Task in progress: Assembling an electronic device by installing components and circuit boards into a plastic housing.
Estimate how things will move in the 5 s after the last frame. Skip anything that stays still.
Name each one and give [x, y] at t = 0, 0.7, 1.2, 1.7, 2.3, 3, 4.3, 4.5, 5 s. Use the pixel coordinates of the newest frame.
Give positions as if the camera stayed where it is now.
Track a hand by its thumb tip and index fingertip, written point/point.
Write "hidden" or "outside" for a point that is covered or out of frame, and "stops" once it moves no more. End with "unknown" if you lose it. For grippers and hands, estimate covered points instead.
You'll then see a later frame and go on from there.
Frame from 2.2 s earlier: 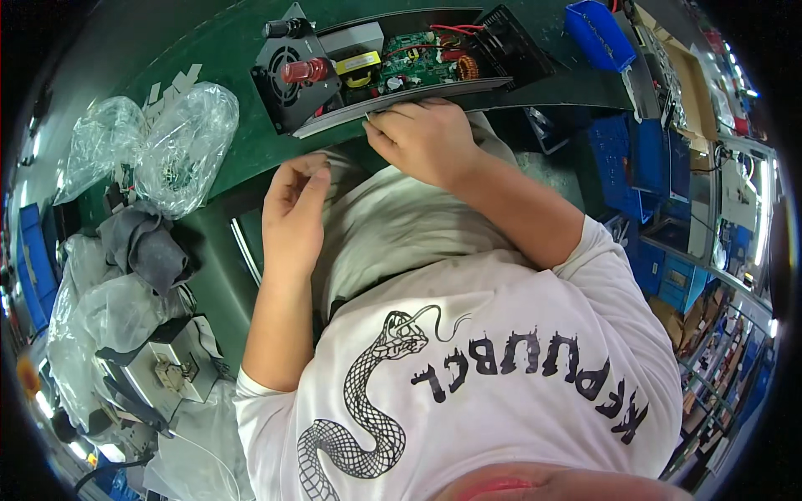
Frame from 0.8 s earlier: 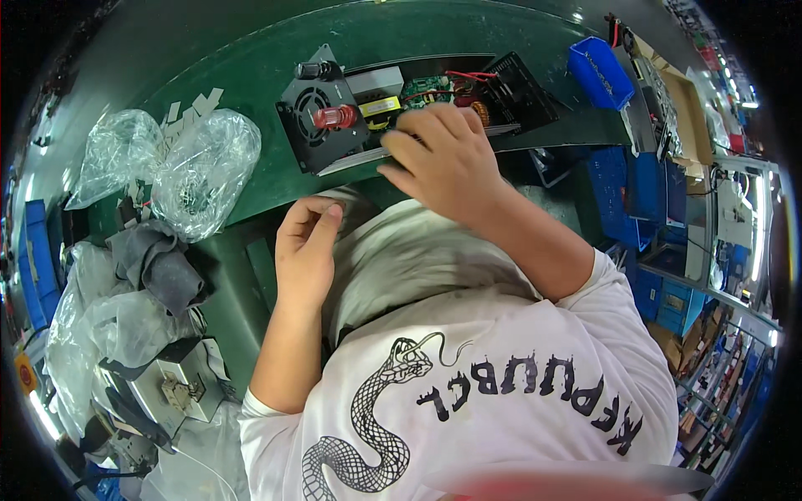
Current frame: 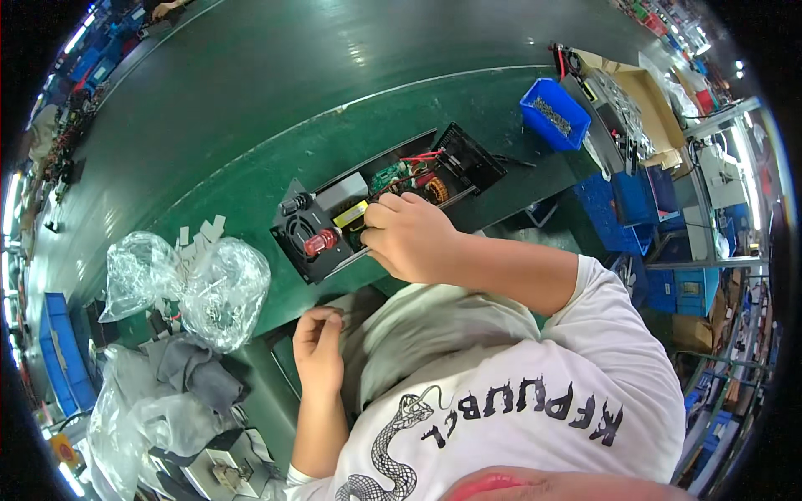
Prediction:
open black inverter housing with circuit board: [382, 200] [330, 116] outside outside outside hidden hidden hidden hidden
open black inverter housing with circuit board: [601, 113] [601, 113] [601, 113] [581, 105] [598, 90] [386, 243] [384, 257] [387, 249] [396, 249]
left hand: [333, 316]/[336, 314] [326, 318]/[329, 313] [340, 316]/[334, 305] [349, 307]/[347, 300] [352, 312]/[347, 305] [294, 299]/[291, 256] [292, 340]/[281, 282] [286, 344]/[279, 284] [356, 298]/[324, 288]
right hand: [376, 254]/[375, 246] [328, 159]/[328, 146] [278, 88]/[263, 69] [580, 102]/[590, 103] [593, 112]/[611, 114] [447, 255]/[456, 245] [430, 254]/[415, 245] [433, 245]/[426, 235] [434, 252]/[439, 238]

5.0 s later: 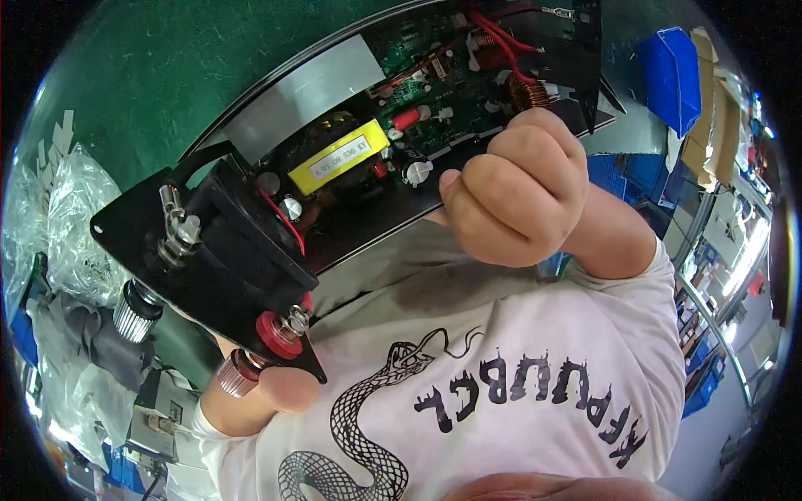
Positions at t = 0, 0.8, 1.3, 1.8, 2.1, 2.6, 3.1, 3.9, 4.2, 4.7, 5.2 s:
open black inverter housing with circuit board: [363, 144] [416, 121] [418, 125] [411, 116] [414, 118] [417, 115] [413, 114] [343, 65] [327, 61] [340, 92] [340, 92]
small metal screws: hidden hidden hidden hidden hidden hidden hidden hidden [651, 42] [452, 286] [428, 322]
left hand: [269, 299]/[224, 204] [383, 339]/[170, 161] [261, 254]/[176, 226] [242, 275]/[164, 230] [255, 260]/[181, 204] [235, 274]/[176, 214] [222, 280]/[176, 209] [161, 162]/[147, 139] [155, 171]/[147, 141] [409, 314]/[438, 319] [402, 328]/[420, 334]
right hand: [436, 192]/[460, 180] [437, 178]/[460, 198] [483, 173]/[512, 170] [484, 165]/[503, 165] [477, 164]/[494, 163] [475, 161]/[487, 156] [474, 159]/[482, 154] [652, 56]/[652, 54] [658, 51]/[658, 51] [481, 272]/[481, 266] [442, 338]/[449, 321]

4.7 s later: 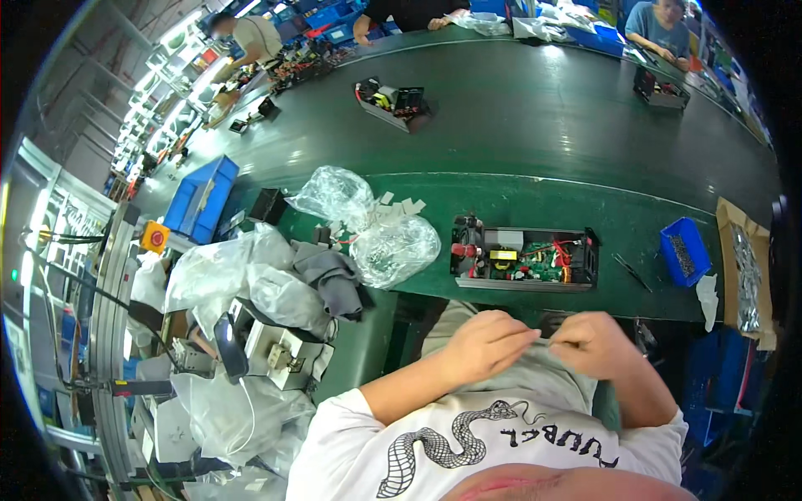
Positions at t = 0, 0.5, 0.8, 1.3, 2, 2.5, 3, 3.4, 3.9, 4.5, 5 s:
small metal screws: [543, 341] [525, 371] hidden hidden hidden hidden hidden hidden hidden hidden hidden
left hand: [521, 351]/[535, 333] [509, 377]/[520, 371] [505, 336]/[506, 332] [518, 301]/[518, 296] [520, 298]/[515, 299] [520, 288]/[526, 273] [522, 294]/[523, 276] [523, 293]/[518, 282] [515, 304]/[519, 287] [507, 313]/[507, 285] [510, 306]/[512, 277]
right hand: [557, 348]/[557, 345] [529, 382]/[536, 379] [553, 331]/[549, 325] [545, 309]/[546, 303] [544, 305]/[543, 296] [545, 308]/[542, 296] [544, 311]/[541, 299] [546, 312]/[545, 300] [555, 306]/[566, 289] [559, 302]/[565, 298] [561, 300]/[569, 299]

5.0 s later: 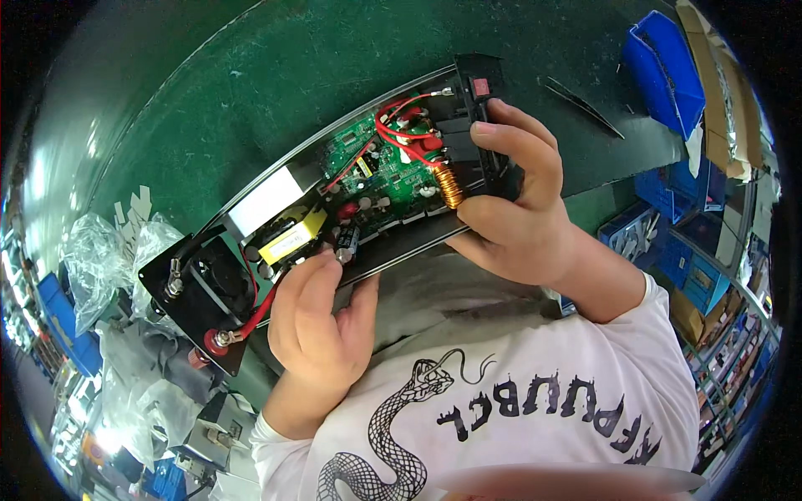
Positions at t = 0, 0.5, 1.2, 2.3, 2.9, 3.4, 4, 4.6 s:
open black inverter housing with circuit board: [332, 207] [336, 204] [334, 200] [336, 200] [340, 197] [337, 199] [343, 185] [328, 201]
left hand: [364, 267]/[331, 254] [360, 274]/[342, 267] [348, 279]/[342, 273] [380, 256]/[357, 237] [374, 262]/[359, 243] [369, 259]/[356, 244] [364, 245]/[339, 237] [354, 276]/[324, 281]
right hand: [458, 209]/[475, 217] [470, 204]/[485, 211] [466, 202]/[487, 210] [455, 215]/[488, 203] [455, 207]/[494, 204] [465, 198]/[465, 191] unknown

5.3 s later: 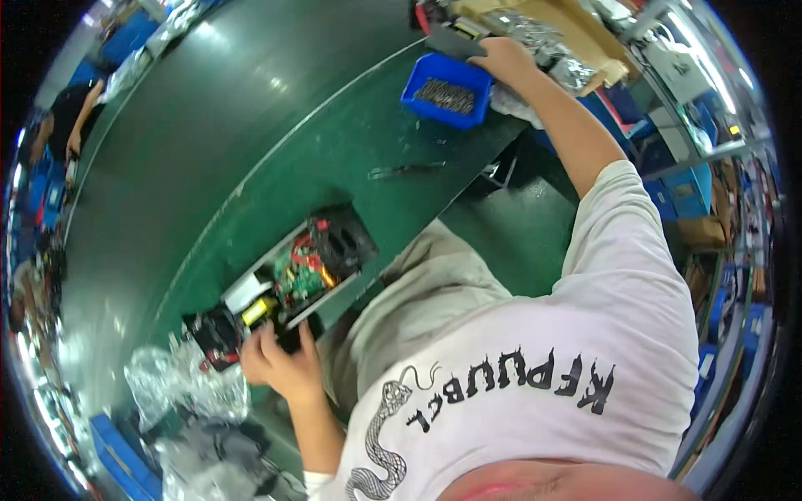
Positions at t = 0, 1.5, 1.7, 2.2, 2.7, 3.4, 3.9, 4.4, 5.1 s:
open black inverter housing with circuit board: [282, 288] [288, 305] stops
open black inverter housing with circuit board: [482, 50] [462, 67] stops
black metal tweezers: [407, 169] [353, 283] [355, 281] [358, 277] [355, 277] [350, 276] [355, 274] [345, 276] [345, 272]
left hand: [298, 327]/[266, 325] [334, 322]/[304, 309] [333, 321]/[305, 308] [335, 319]/[309, 309] [333, 319]/[312, 307] [336, 326]/[322, 311] [330, 333]/[326, 312] [326, 331]/[323, 312] [327, 326]/[322, 315]
right hand: [470, 60]/[484, 52] [379, 277]/[369, 269] [383, 275]/[370, 268] [381, 273]/[364, 268] [371, 266]/[357, 261] [369, 269]/[355, 264] [374, 276]/[358, 265] [370, 273]/[360, 270] [364, 270]/[353, 267]

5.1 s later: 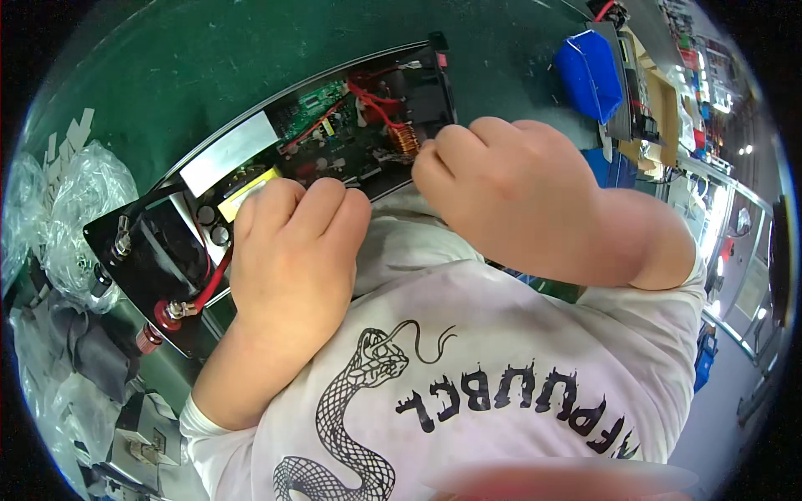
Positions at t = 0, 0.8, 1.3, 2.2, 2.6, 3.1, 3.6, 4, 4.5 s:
open black inverter housing with circuit board: [282, 165] [280, 165] [285, 165] [305, 157] [305, 152] stops
black metal tweezers: [403, 160] [382, 170] [420, 166] [412, 32] [418, 42] [432, 53] [417, 44] [424, 37] [430, 42]
left hand: [342, 229]/[349, 210] [345, 236]/[348, 209] [343, 232]/[352, 209] [371, 207]/[363, 201] [372, 210]/[341, 192] [376, 212]/[338, 201] [387, 195]/[350, 190] [393, 181]/[344, 190] [365, 187]/[357, 183]
right hand: [463, 186]/[455, 172] [450, 192]/[454, 183] [491, 180]/[486, 168] [405, 124]/[432, 53] [403, 141]/[443, 58] [403, 157]/[450, 60] [399, 148]/[442, 57] [403, 143]/[441, 57] [405, 125]/[439, 57]

